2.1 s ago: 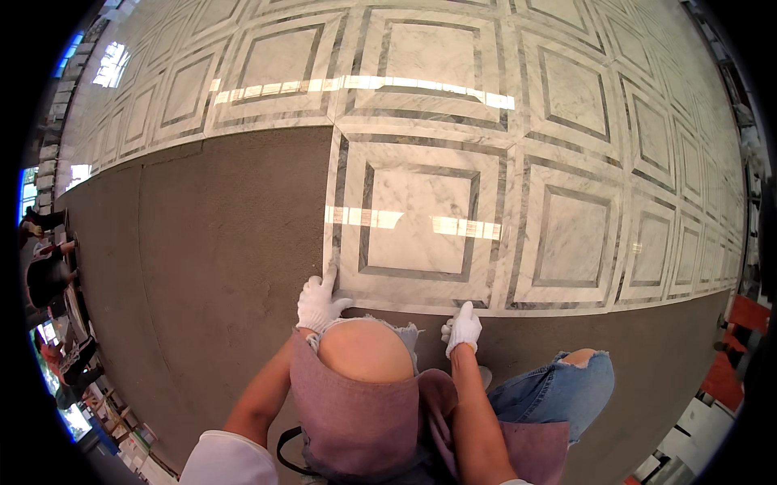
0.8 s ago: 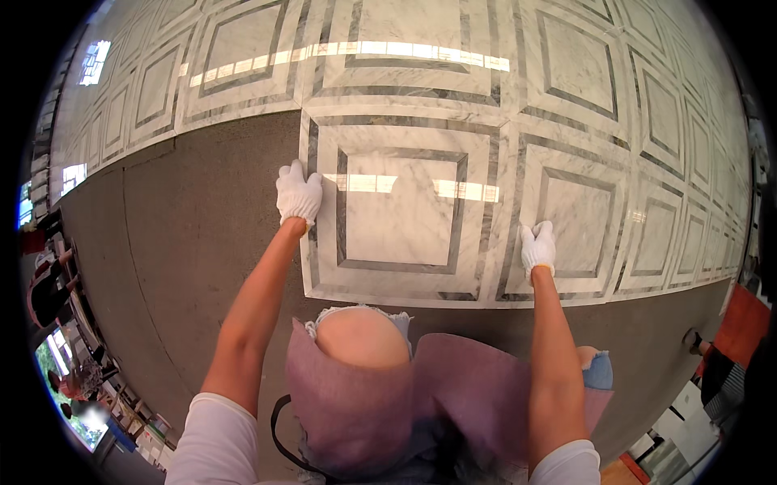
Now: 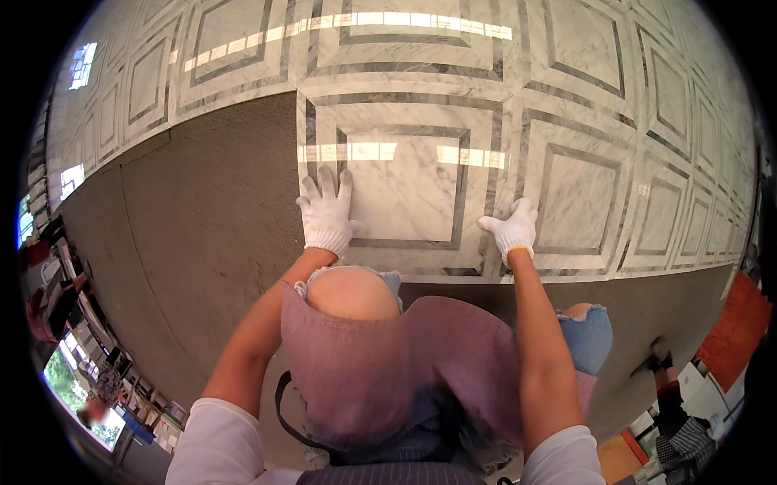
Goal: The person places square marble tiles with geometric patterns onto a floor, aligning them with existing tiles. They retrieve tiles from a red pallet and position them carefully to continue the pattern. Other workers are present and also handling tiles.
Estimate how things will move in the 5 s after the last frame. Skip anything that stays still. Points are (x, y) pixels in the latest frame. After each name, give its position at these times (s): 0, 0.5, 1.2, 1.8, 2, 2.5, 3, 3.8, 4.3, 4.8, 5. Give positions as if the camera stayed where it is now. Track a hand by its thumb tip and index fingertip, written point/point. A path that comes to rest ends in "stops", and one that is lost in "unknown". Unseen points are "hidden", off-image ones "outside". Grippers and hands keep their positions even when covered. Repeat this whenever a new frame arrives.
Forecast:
left hand: (360, 231)/(344, 173) (360, 231)/(346, 170) (342, 215)/(330, 180) outside outside outside outside outside outside outside outside
right hand: (486, 223)/(516, 208) (483, 224)/(514, 211) (484, 259)/(508, 236) outside unknown

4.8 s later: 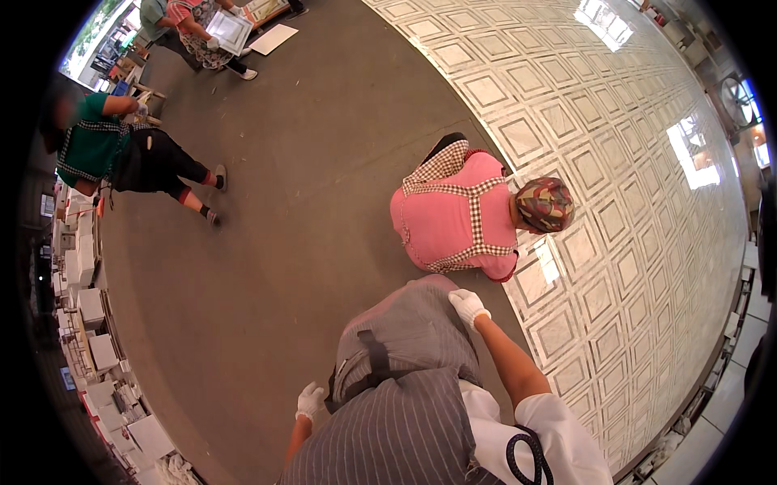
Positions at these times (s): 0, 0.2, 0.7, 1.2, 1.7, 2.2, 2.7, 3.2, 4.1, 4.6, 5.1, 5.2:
left hand: (319, 387)/(315, 381) (317, 385)/(315, 382) (251, 337)/(253, 334) (237, 299)/(238, 298) (226, 240)/(231, 245) (215, 213)/(219, 225) (225, 206)/(228, 210) (225, 137)/(228, 143) (223, 46)/(222, 52) (231, 38)/(231, 44) (235, 20)/(235, 26) (233, 22)/(233, 27)
right hand: (450, 295)/(450, 295) (455, 300)/(455, 302) (389, 276)/(389, 282) (335, 229)/(342, 236) (306, 130)/(306, 135) (297, 136)/(304, 141) (289, 119)/(297, 123) (307, 73)/(311, 79) (306, 13)/(304, 14) (298, 3)/(301, 6) outside outside

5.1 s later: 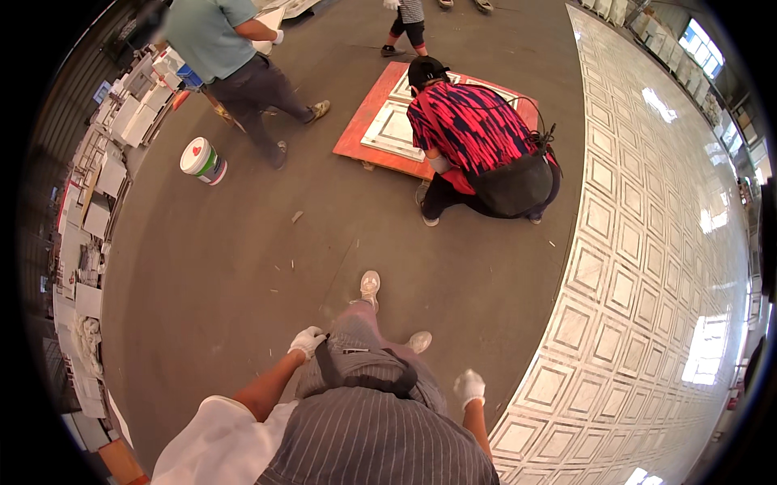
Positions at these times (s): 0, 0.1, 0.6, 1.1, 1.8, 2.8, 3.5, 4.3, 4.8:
left hand: (324, 336)/(320, 334) (320, 330)/(317, 329) (290, 265)/(290, 267) (266, 249)/(269, 254) (272, 214)/(274, 218) (440, 235)/(435, 237) (552, 194)/(547, 199) (560, 218)/(554, 224) (540, 183)/(536, 189)
right hand: (457, 378)/(463, 379) (447, 388)/(447, 392) (424, 306)/(420, 308) (392, 242)/(395, 246) (383, 231)/(382, 235) (504, 358)/(503, 356) (600, 283)/(599, 283) (628, 209)/(629, 210) (600, 164)/(598, 166)

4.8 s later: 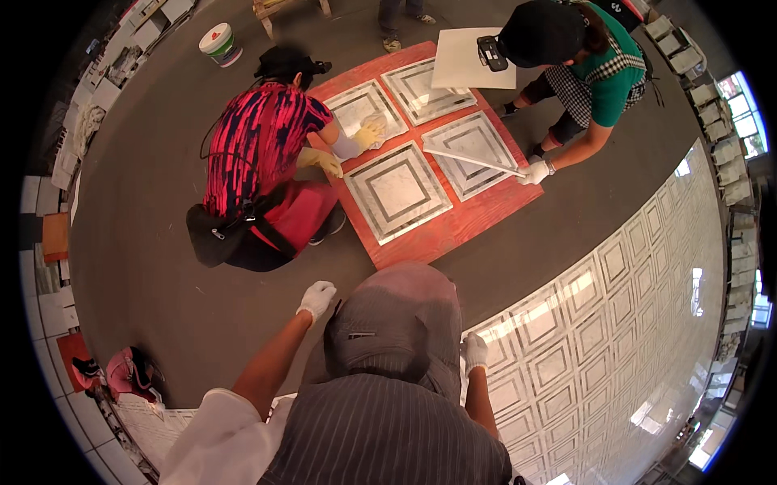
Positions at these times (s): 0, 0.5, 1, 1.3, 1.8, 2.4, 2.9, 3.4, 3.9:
square marble tile with grey borders: (396, 190) (396, 190) (396, 190) (396, 190) (393, 188) (396, 187) (391, 174) (390, 155) (393, 151)
left hand: (332, 290)/(332, 289) (379, 289)/(376, 289) (395, 249)/(380, 246) (390, 243)/(376, 242) (388, 237)/(375, 241) (377, 233)/(379, 244) (379, 225)/(380, 233) (351, 183)/(344, 189) (387, 173)/(376, 170)
right hand: (471, 335)/(466, 334) (495, 262)/(492, 264) (461, 228)/(465, 226) (449, 220)/(460, 216) (444, 207)/(458, 201) (448, 206)/(459, 207) (451, 186)/(456, 189) (438, 135)/(437, 145) (443, 144)/(442, 157)

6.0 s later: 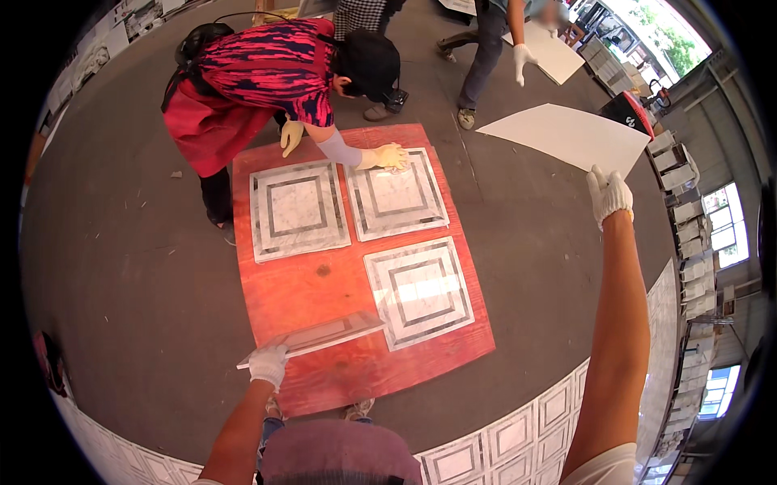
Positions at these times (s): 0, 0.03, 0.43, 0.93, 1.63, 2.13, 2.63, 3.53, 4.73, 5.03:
square marble tile with grey borders: (318, 336) (317, 335) (317, 338) (313, 335) (319, 344) (327, 357) (263, 399) outside hidden hidden
white protective sheet: (568, 137) (567, 135) (567, 126) (548, 102) hidden hidden hidden hidden hidden hidden
left hand: (285, 357)/(285, 353) (284, 358)/(283, 354) (288, 357)/(287, 352) (287, 356)/(286, 352) (267, 351)/(279, 357) (272, 362)/(277, 363) (204, 398)/(211, 398) unknown
right hand: (604, 179)/(600, 169) (605, 177)/(600, 168) (614, 165)/(604, 154) (402, 321)/(390, 335) (398, 323)/(378, 331) (387, 345)/(391, 354) (347, 404)/(351, 410) (191, 484)/(187, 473) unknown

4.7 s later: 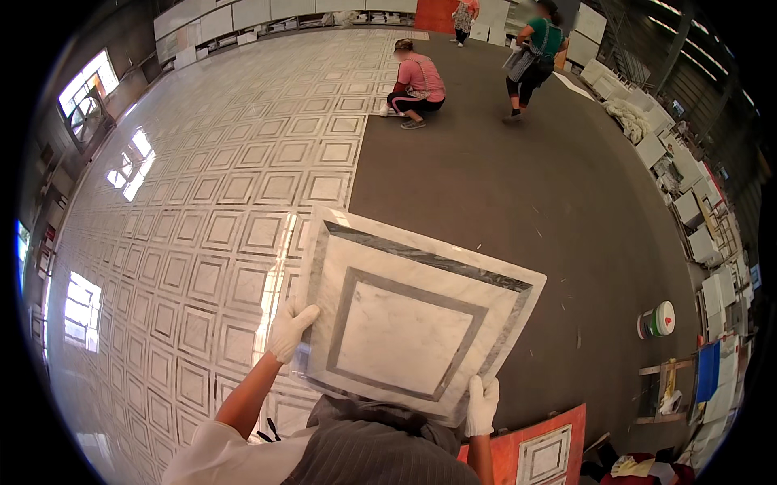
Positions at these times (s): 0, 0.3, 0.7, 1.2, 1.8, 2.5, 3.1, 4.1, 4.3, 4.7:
square marble tile with grey borders: (404, 333) (389, 269) (380, 195) (382, 121) (382, 87) (381, 61) (376, 52) (387, 78) (392, 94) (388, 116)
left hand: (315, 309)/(314, 309) (306, 263)/(306, 264) (308, 207)/(308, 209) (324, 116)/(323, 123) (336, 87)/(335, 92) (346, 60)/(346, 65) (344, 50)/(344, 53) (361, 74)/(360, 79) (366, 91)/(366, 96) (367, 111)/(366, 117)
right hand: (475, 379)/(476, 384) (466, 296)/(469, 300) (450, 199)/(454, 204) (435, 134)/(439, 140) (422, 90)/(426, 96) (414, 62)/(418, 68) (406, 54)/(410, 60) (412, 77)/(417, 84) (417, 93)/(422, 99) (412, 117)/(414, 122)

